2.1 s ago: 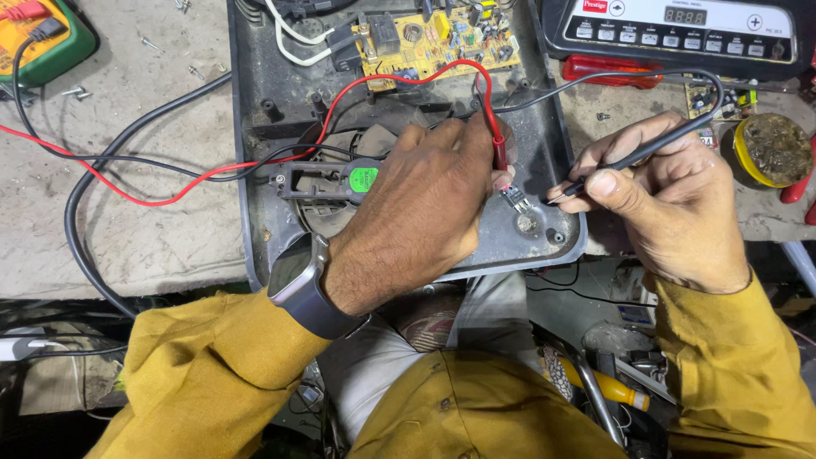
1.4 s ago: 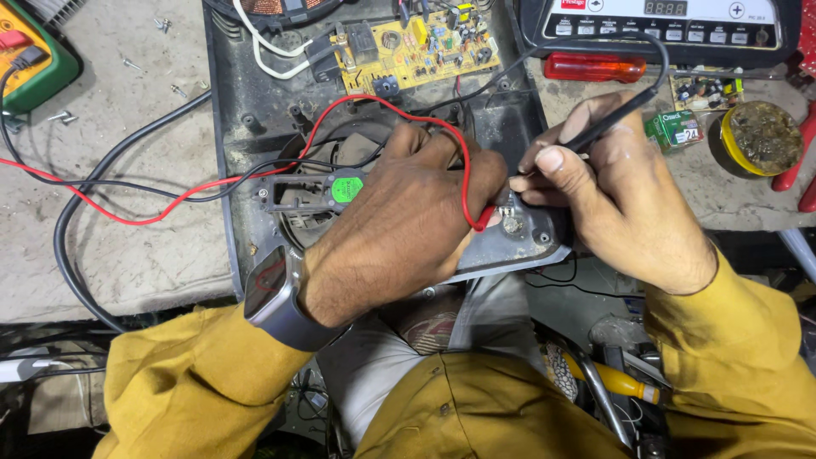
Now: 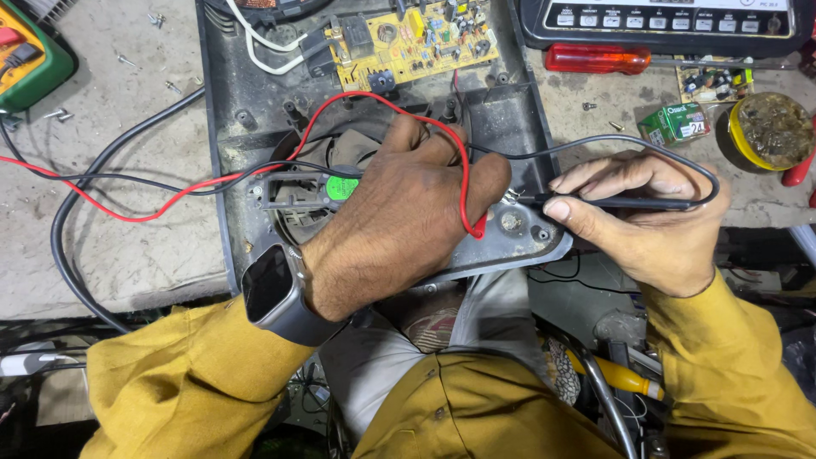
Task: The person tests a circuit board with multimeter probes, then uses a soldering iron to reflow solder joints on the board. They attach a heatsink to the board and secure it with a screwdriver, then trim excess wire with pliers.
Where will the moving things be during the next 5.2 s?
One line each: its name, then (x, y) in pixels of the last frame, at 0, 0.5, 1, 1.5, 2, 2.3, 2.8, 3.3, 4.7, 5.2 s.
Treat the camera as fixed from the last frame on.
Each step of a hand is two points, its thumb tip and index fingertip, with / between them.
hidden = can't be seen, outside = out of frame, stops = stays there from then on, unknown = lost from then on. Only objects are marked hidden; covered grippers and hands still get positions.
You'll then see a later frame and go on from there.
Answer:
red multimeter probe: (481, 226) (484, 225) (488, 222) (495, 221) (535, 183) (501, 211) (499, 214) (502, 218) (556, 172) (549, 173)
black multimeter probe: (609, 203) (609, 192) (594, 149) (590, 151) (571, 140) (592, 143) (595, 143) (595, 143) hidden (603, 130)
left hand: (470, 211)/(483, 184) (458, 215)/(487, 186) (468, 206)/(489, 182) (482, 198)/(492, 178) (494, 178)/(523, 155) (482, 212)/(489, 186) (471, 198)/(490, 176) (477, 199)/(493, 178) (523, 176)/(545, 142) (496, 181)/(526, 150)
right hand: (561, 207)/(592, 209) (561, 201)/(597, 202) (553, 175)/(601, 143) (541, 173)/(596, 135) (540, 157)/(538, 163) (559, 179)/(602, 144) (543, 167)/(596, 144) (547, 166)/(599, 145) (558, 160)/(562, 160) (560, 156)/(563, 149)

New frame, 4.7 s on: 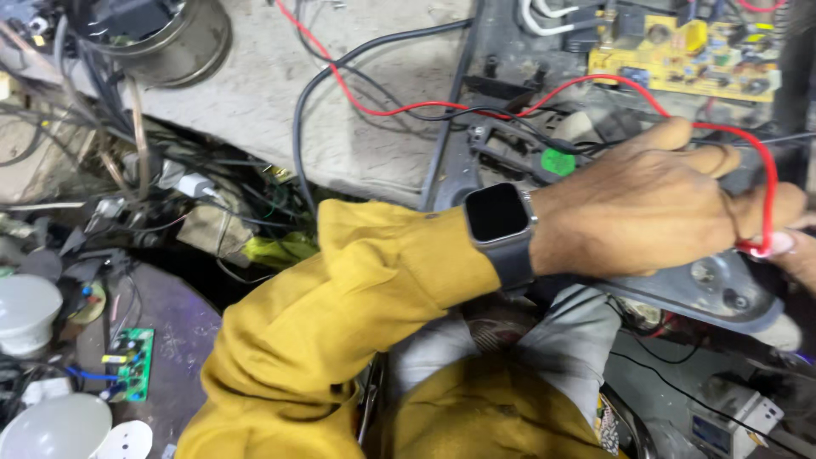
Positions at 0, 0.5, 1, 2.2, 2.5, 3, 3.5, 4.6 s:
red multimeter probe: (752, 247) (742, 244) (663, 214) (427, 292) stops
small black three-legged transistor: hidden hidden (708, 244) (674, 222) (723, 222) (628, 25) (620, 65) (644, 41)
left hand: (743, 233)/(799, 210) (700, 225)/(765, 209) (641, 227)/(693, 211) (296, 278)/(285, 231) (509, 18)/(493, 0) (605, 0)/outside (567, 29)/(612, 12) outside
right hand: (736, 237)/(737, 239) (752, 234)/(756, 228) outside (692, 242)/(715, 187) (734, 222)/(736, 190) (647, 67)/(659, 29) (638, 87)/(645, 60) (660, 62)/(675, 57)

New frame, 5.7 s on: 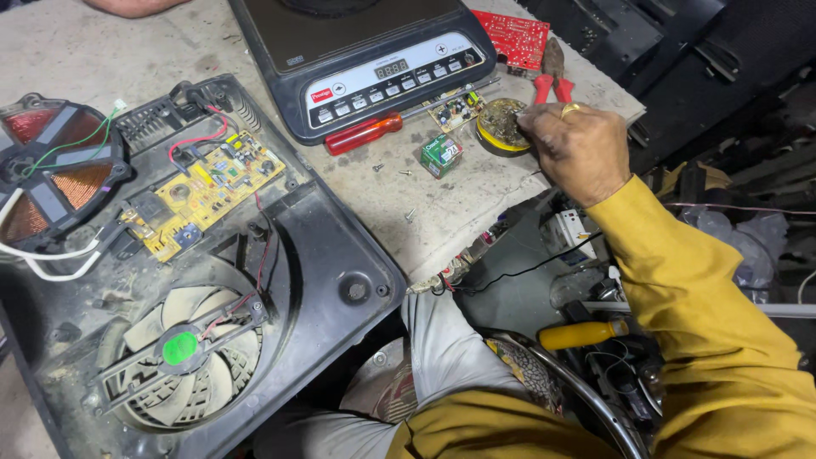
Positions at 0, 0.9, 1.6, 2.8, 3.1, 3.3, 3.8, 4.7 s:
small black three-legged transistor: hidden (553, 231) (522, 261) (513, 248) stops
grey-handled soldering iron: hidden (619, 178) (594, 176) (578, 250) stops
right hand: (533, 130)/(531, 122) (563, 232)/(578, 224) (629, 166)/(597, 176) (607, 237)/(587, 249) (606, 236)/(588, 251) (604, 236)/(589, 264) (602, 237)/(590, 270) (601, 236)/(587, 261)

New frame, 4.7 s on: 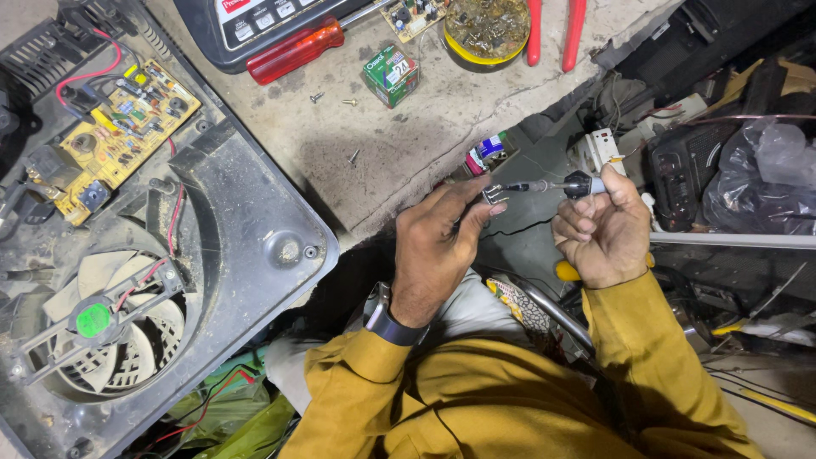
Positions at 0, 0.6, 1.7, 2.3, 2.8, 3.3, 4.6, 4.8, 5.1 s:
small black three-legged transistor: (492, 195) (485, 190) (477, 214) (458, 252) (435, 255) (442, 261) (413, 242) (261, 286) outside
grey-handled soldering iron: (578, 186) (580, 187) (614, 88) (686, 110) (588, 114) (588, 114) (588, 114) hidden hidden
left hand: (493, 207)/(488, 177) (490, 202)/(479, 173) (489, 228)/(470, 192) (461, 263)/(449, 235) (442, 266)/(436, 239) (436, 277)/(430, 246) (355, 349)/(333, 306) (189, 391)/(126, 353) outside
right hand: (615, 167)/(593, 198) (615, 168)/(594, 193) (686, 105)/(652, 94) (741, 116)/(708, 121) (508, 210)/(507, 188) (458, 265)/(456, 243) (412, 256)/(412, 233) (321, 239)/(304, 211) outside

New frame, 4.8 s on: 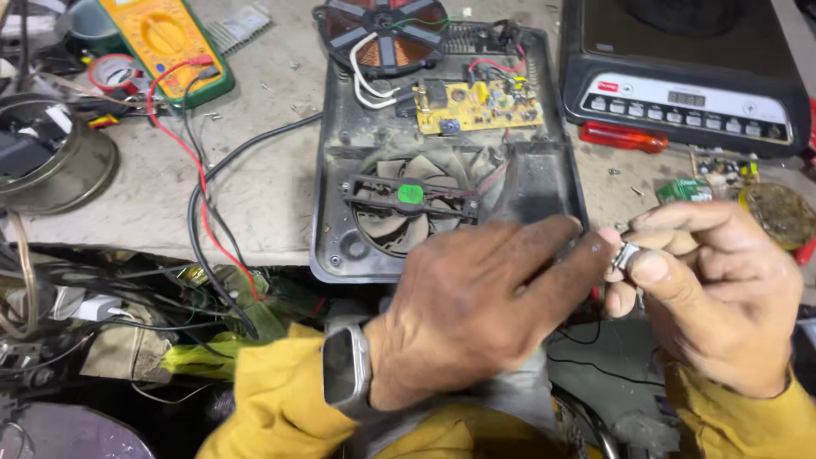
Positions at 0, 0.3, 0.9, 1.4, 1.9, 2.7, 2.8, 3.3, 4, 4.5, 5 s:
small black three-legged transistor: (625, 258) (501, 62) (448, 102) (439, 121) (433, 125) (442, 137) stops
yellow and green circuit board: (479, 105) (473, 104) (460, 102) (474, 106) (476, 105) (468, 99) (471, 99) (483, 98) (487, 95) stops
left hand: (569, 282)/(598, 234) (476, 70)/(464, 40) (401, 79)/(416, 42) (392, 106)/(408, 89) (405, 100)/(413, 82) (416, 89)/(418, 38) (417, 90)/(419, 41) (424, 93)/(421, 56) (439, 94)/(425, 54) (437, 83)/(426, 53) (439, 90)/(426, 51)
right hand: (641, 260)/(637, 235) (524, 79)/(531, 64) (461, 96)/(458, 83) (450, 132)/(445, 112) (451, 146)/(431, 125) (453, 146)/(445, 124) (457, 146)/(446, 126) (460, 139)/(454, 124) (460, 147)/(455, 130) (461, 140)/(454, 132) (455, 150)/(447, 118)

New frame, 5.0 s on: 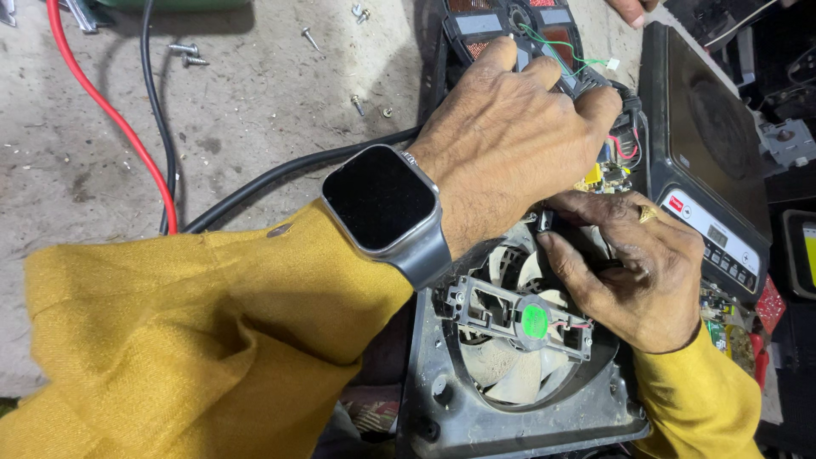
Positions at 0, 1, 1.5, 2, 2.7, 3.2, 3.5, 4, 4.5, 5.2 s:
small black three-legged transistor: (544, 221) (545, 220) (535, 220) (563, 195) hidden hidden hidden hidden hidden hidden
yellow and green circuit board: (602, 179) (601, 178) (596, 173) (602, 174) (579, 153) (596, 156) (605, 149) (589, 134) (590, 134) (614, 141)
left hand: (553, 152)/(574, 103) (550, 144)/(579, 98) (542, 165)/(545, 161) (523, 143)/(563, 94) (592, 91)/(569, 74) (603, 110)/(596, 89) (574, 112)/(562, 96) (567, 82)/(553, 82) (559, 82)/(547, 83) (579, 95)/(564, 104)
right hand: (552, 240)/(562, 201) (551, 237)/(571, 215) (545, 243)/(563, 205) (556, 219)/(569, 176) (558, 109)/(596, 43) (565, 129)/(626, 89) (713, 361)/(775, 290) (640, 429)/(662, 385) (683, 424)/(717, 395) (612, 303)/(623, 277)

